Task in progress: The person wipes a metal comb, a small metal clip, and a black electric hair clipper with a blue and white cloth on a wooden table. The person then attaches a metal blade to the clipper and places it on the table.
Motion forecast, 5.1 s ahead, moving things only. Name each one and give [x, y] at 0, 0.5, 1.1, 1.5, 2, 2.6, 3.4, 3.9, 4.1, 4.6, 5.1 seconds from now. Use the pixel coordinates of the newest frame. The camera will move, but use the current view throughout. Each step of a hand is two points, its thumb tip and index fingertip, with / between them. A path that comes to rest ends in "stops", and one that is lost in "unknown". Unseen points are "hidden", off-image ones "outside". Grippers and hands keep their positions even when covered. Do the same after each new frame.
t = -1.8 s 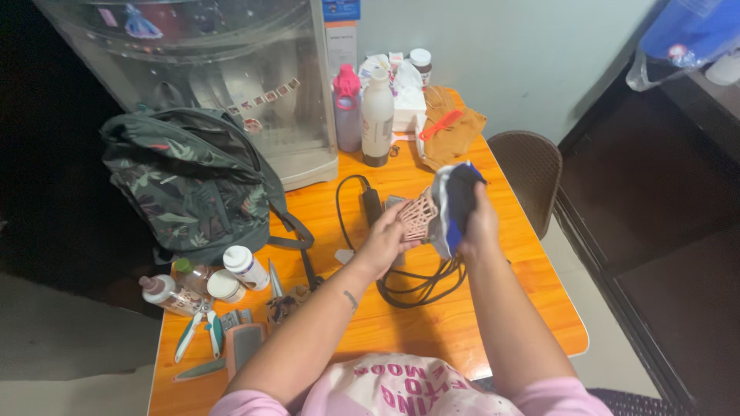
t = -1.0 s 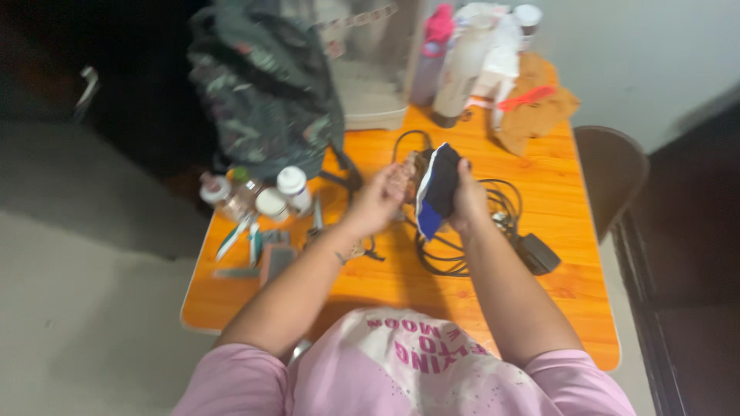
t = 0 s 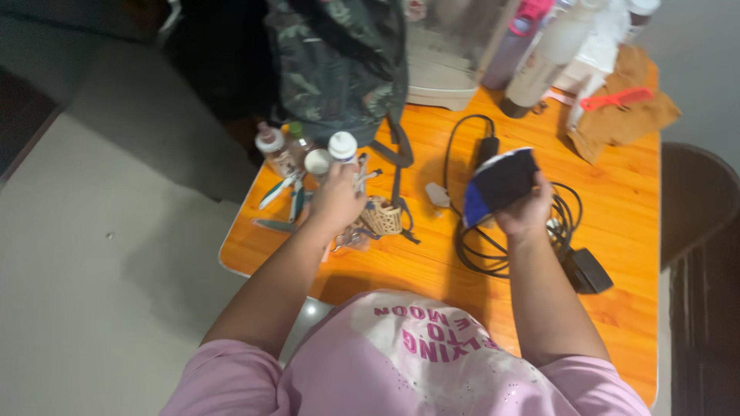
blue, black and white cloth: [499, 186] [552, 265] [554, 293] [561, 299] [580, 290] [620, 187] [551, 239] [567, 265] [556, 267] [563, 228] [546, 227]
long metal comb: [498, 196] [498, 196] [514, 176] [514, 191] [511, 197] [554, 225] [589, 184] [579, 193] [558, 187] [572, 177] [573, 178]
left hand: [362, 194]/[356, 170] [459, 197]/[467, 190] [520, 202]/[525, 183] [522, 207]/[529, 180] [520, 187]/[518, 184] [554, 235]/[570, 221] [548, 169]/[560, 174] [565, 205]/[589, 214] [582, 205]/[589, 212] [576, 196]/[568, 199] [568, 183]/[566, 172]
right hand: [537, 174]/[511, 156] [593, 245]/[563, 236] [585, 274]/[568, 270] [590, 286]/[569, 282] [623, 280]/[594, 263] [656, 175]/[669, 161] [565, 227]/[556, 215] [564, 220]/[549, 206] [544, 216]/[537, 200] [582, 221]/[567, 198] [560, 211]/[552, 211]

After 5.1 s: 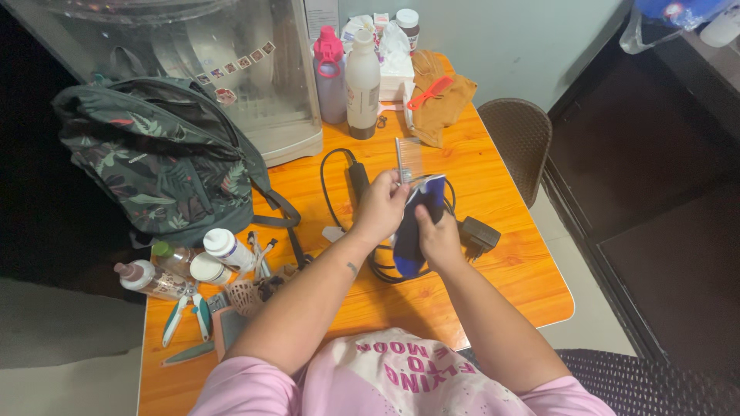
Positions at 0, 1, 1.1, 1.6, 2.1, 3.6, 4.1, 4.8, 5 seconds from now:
blue, black and white cloth: [417, 224] [453, 220] [477, 220] [459, 220] [425, 208] [496, 182] [437, 201] [420, 220] [425, 232]
long metal comb: [409, 179] [387, 176] [390, 184] [388, 195] [418, 219] [413, 215] [416, 217] [421, 183] [398, 183]
left hand: [407, 185]/[402, 177] [381, 170]/[379, 160] [384, 177]/[381, 166] [382, 185]/[381, 177] [417, 208]/[414, 204] [411, 206]/[407, 199] [417, 212]/[416, 205] [411, 194]/[408, 192] [395, 178]/[395, 180]
right hand: [419, 206]/[415, 209] [480, 200]/[454, 192] [504, 202]/[470, 183] [460, 189]/[439, 180] [424, 195]/[420, 192] [514, 160]/[503, 152] [438, 193]/[434, 185] [412, 215]/[411, 212] [432, 212]/[430, 206]

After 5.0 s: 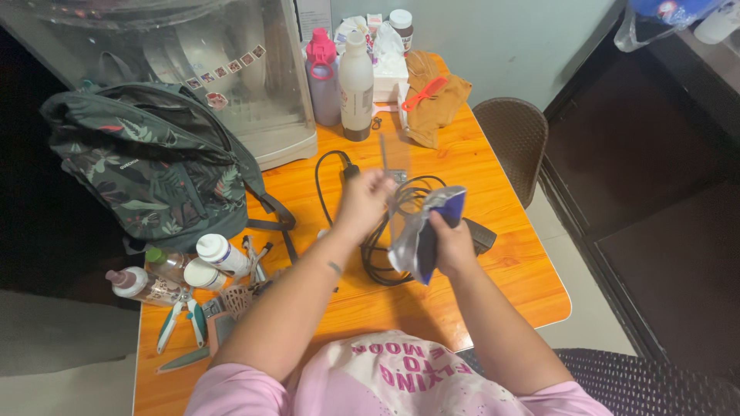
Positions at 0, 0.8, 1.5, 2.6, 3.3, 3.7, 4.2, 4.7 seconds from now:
blue, black and white cloth: [424, 233] [428, 239] [392, 215] [398, 196] [432, 191] [379, 252] [377, 269] [348, 278]
long metal comb: [397, 185] [380, 172] [383, 167] [383, 244] [395, 223] [383, 183] [292, 217] [232, 279]
left hand: [394, 180]/[393, 181] [372, 160]/[374, 163] [382, 176]/[394, 164] [393, 228]/[401, 210] [393, 224]/[397, 207] [378, 187]/[378, 186] [289, 214]/[289, 211] [211, 290]/[218, 283]
right hand: [431, 213]/[429, 207] [431, 225]/[425, 217] [403, 243]/[397, 206] [400, 229]/[402, 197] [454, 171]/[429, 165] [380, 230]/[375, 223] [373, 252]/[369, 248] [340, 266]/[336, 259]

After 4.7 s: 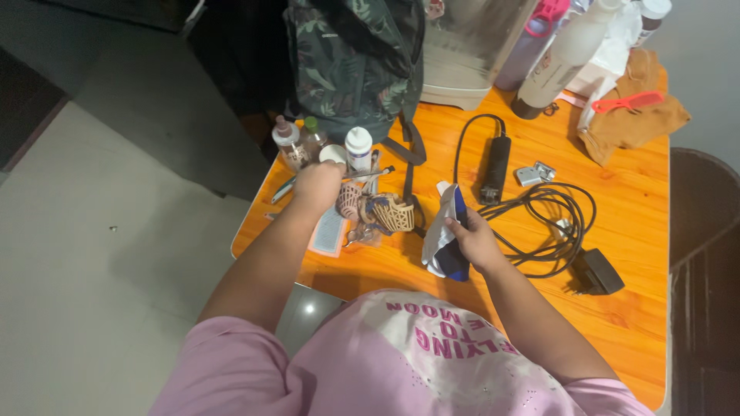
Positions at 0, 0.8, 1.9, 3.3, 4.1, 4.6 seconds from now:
blue, black and white cloth: [446, 235] [510, 259] [562, 286] [601, 205] [567, 223] [557, 220]
long metal comb: [353, 177] hidden [316, 187] stops
metal clipper blade: [526, 176] [526, 176] hidden [556, 202] [559, 206] [553, 209]
left hand: [333, 176]/[339, 175] [373, 181]/[372, 184] [527, 185]/[536, 170] [544, 212]/[564, 208] [560, 201]/[567, 204] [564, 200]/[564, 207]
right hand: [446, 220]/[445, 213] [532, 253]/[517, 239] [588, 296]/[574, 278] [613, 209]/[604, 193] [574, 224]/[584, 207] [573, 209]/[584, 202]

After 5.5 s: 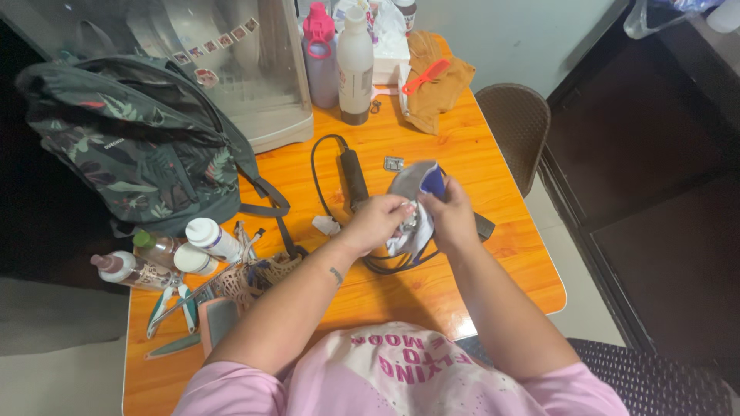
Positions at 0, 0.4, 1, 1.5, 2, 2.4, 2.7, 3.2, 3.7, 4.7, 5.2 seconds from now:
blue, black and white cloth: [416, 208] [417, 207] [465, 196] [409, 202] [406, 199] [416, 234] [407, 228] [415, 222] [404, 184] [446, 199] [432, 206]
metal clipper blade: [407, 217] [406, 215] [415, 206] [399, 205] [397, 187] [388, 178] [407, 185] [390, 188] [391, 203] [396, 201] [408, 211]
left hand: [411, 207]/[416, 214] [410, 204]/[415, 211] [404, 202]/[413, 200] [398, 197]/[407, 198] [391, 192]/[393, 187] [379, 183]/[381, 177] [398, 190]/[400, 179] [387, 197]/[400, 179] [402, 215]/[407, 198] [394, 209]/[396, 188] [404, 215]/[408, 204]
right hand: [418, 200]/[425, 190] [421, 199]/[428, 190] [487, 180]/[480, 171] [419, 218]/[416, 196] [411, 220]/[401, 197] [422, 222]/[413, 205] [417, 201]/[420, 181] [431, 217]/[416, 182] [410, 201]/[405, 184] [453, 176]/[458, 164] [444, 168]/[446, 168]

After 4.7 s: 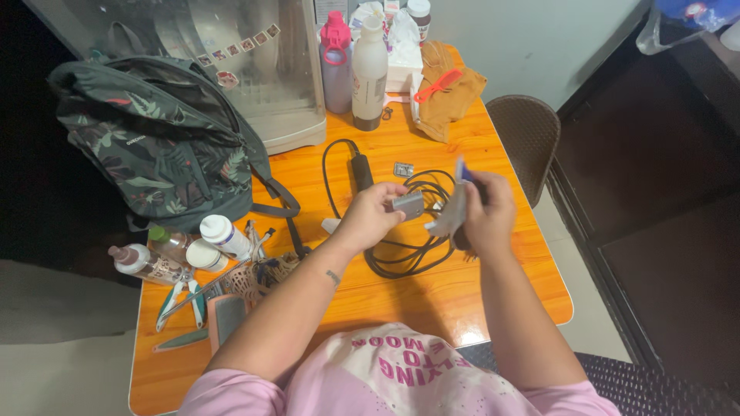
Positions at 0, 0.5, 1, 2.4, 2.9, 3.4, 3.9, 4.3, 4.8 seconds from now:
blue, black and white cloth: [457, 207] [442, 213] [448, 202] [424, 221] [427, 215] [437, 207] [388, 226] [367, 250] [328, 281]
metal clipper blade: [407, 207] [417, 217] [415, 206] [413, 207] [411, 207] [412, 208] [385, 191] [269, 224] [165, 320]
left hand: [404, 215]/[407, 194] [414, 221]/[418, 210] [416, 211]/[413, 197] [415, 212]/[413, 202] [405, 207]/[403, 198] [406, 210]/[406, 200] [387, 197]/[384, 190] [254, 225]/[259, 211] [154, 318]/[147, 317]
right hand: [465, 184]/[470, 172] [456, 176]/[457, 176] [477, 171]/[451, 165] [439, 174]/[430, 184] [448, 172]/[432, 176] [478, 172]/[451, 172] [409, 188]/[398, 194] [353, 224]/[359, 229] [302, 262]/[313, 261]

